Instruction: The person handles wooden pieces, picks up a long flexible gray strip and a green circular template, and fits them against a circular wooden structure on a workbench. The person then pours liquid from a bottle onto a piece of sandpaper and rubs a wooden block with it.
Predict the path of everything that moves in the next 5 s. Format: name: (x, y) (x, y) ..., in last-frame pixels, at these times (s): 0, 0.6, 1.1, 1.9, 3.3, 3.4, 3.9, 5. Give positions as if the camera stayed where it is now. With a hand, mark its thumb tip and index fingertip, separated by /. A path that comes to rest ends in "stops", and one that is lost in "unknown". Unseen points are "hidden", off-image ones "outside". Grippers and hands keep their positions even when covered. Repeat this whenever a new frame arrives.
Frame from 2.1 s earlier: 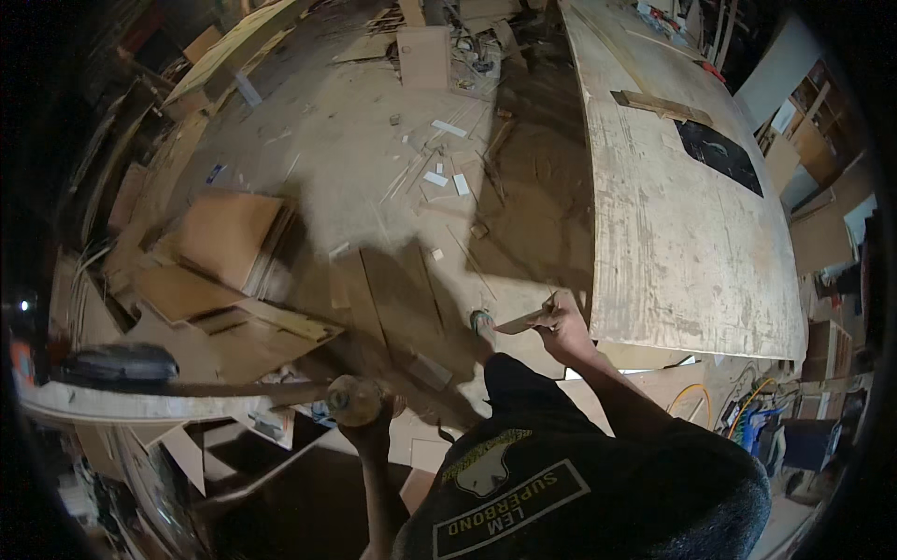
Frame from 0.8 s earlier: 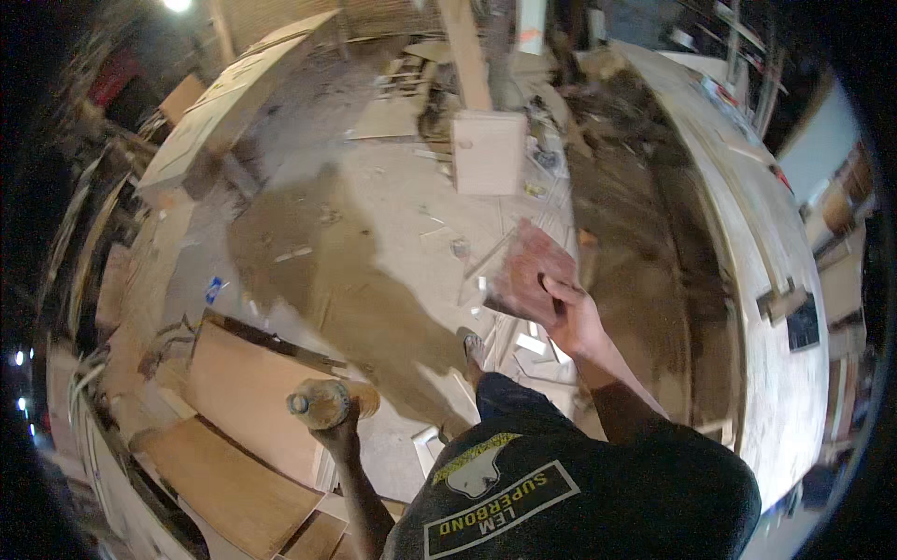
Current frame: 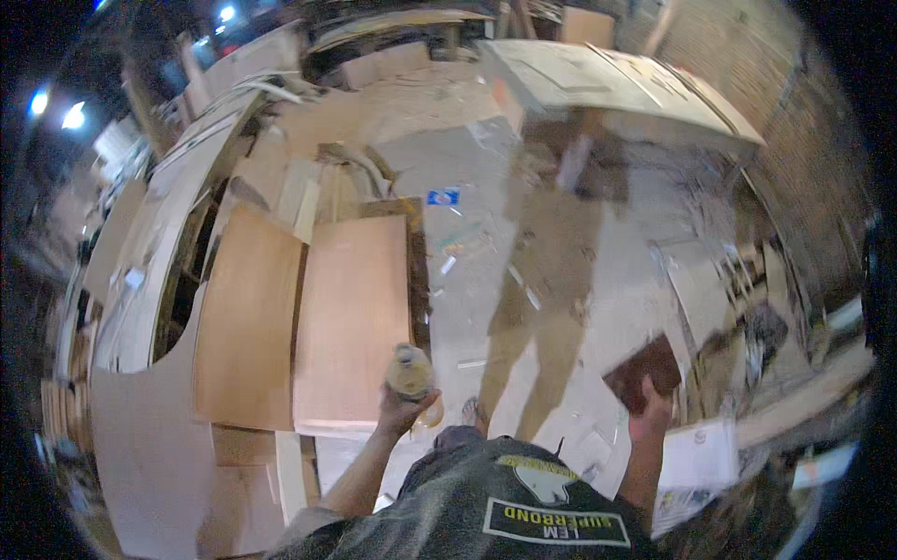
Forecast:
clear plastic bottle of yellow liquid: (412, 378) (413, 187) (382, 137) (410, 72) (513, 33) (517, 34) stops
flat brown sandpaper-like sheet with tan back: (643, 374) (603, 187) (484, 119) (475, 80) (498, 75) (501, 71) stops
left hand: (439, 392)/(413, 365) (438, 197)/(410, 193) (391, 147)/(373, 146) (414, 76)/(398, 74) (516, 47)/(522, 48) (521, 48)/(526, 49) stops
right hand: (646, 378)/(656, 362) (609, 180)/(603, 183) (485, 115)/(485, 116) (477, 78)/(478, 82) (504, 73)/(505, 78) (506, 70)/(508, 73) stops

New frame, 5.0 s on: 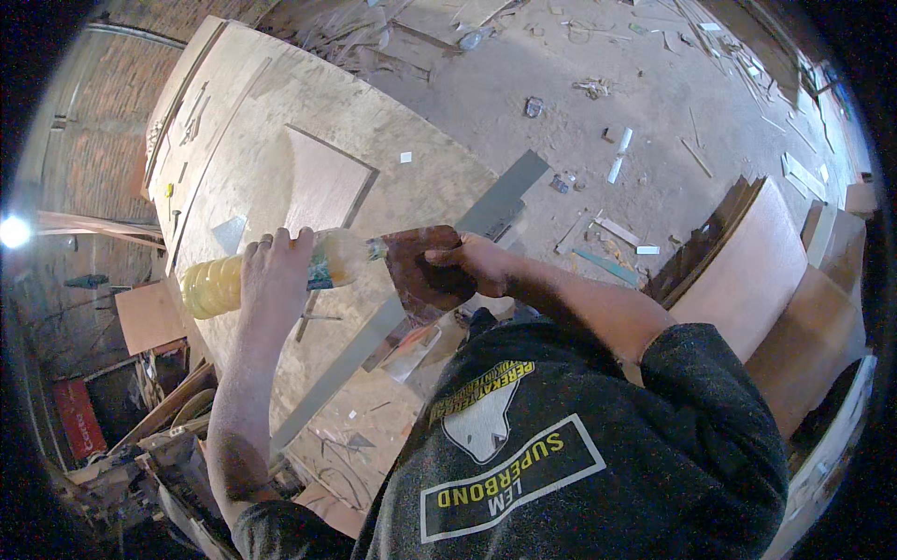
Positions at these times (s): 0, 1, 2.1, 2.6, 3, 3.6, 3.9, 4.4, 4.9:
clear plastic bottle of yellow liquid: (278, 270) (339, 264) (325, 219) stops
flat brown sandpaper-like sheet with tan back: (428, 272) (442, 254) (606, 175) (603, 168) (544, 166) (531, 185) (533, 182) (532, 190) (525, 180)
left hand: (295, 266)/(301, 240) (347, 297)/(331, 242) (368, 218)/(326, 210) (378, 249)/(328, 257) (495, 248)/(484, 221) (461, 264)/(463, 239) (461, 264)/(463, 241) (455, 268)/(459, 245) (456, 271)/(458, 245)
right hand: (427, 257)/(412, 252) (443, 232)/(426, 228) (614, 160)/(599, 139) (611, 150)/(593, 132) (556, 169)/(545, 158) (549, 195)/(517, 190) (544, 194)/(523, 190) (542, 207)/(524, 201) (534, 195)/(515, 188)

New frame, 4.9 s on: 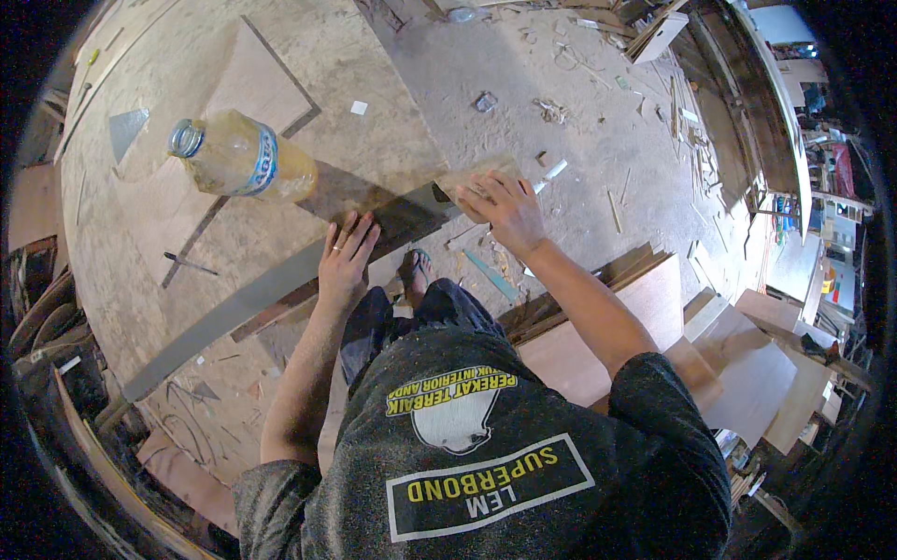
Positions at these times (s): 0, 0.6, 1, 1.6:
flat brown sandpaper-like sheet with tan back: (478, 186) (481, 189) (485, 198) (485, 230)
right hand: (480, 205)/(464, 190) (479, 208)/(468, 190) (483, 224)/(468, 207) (504, 244)/(475, 229)

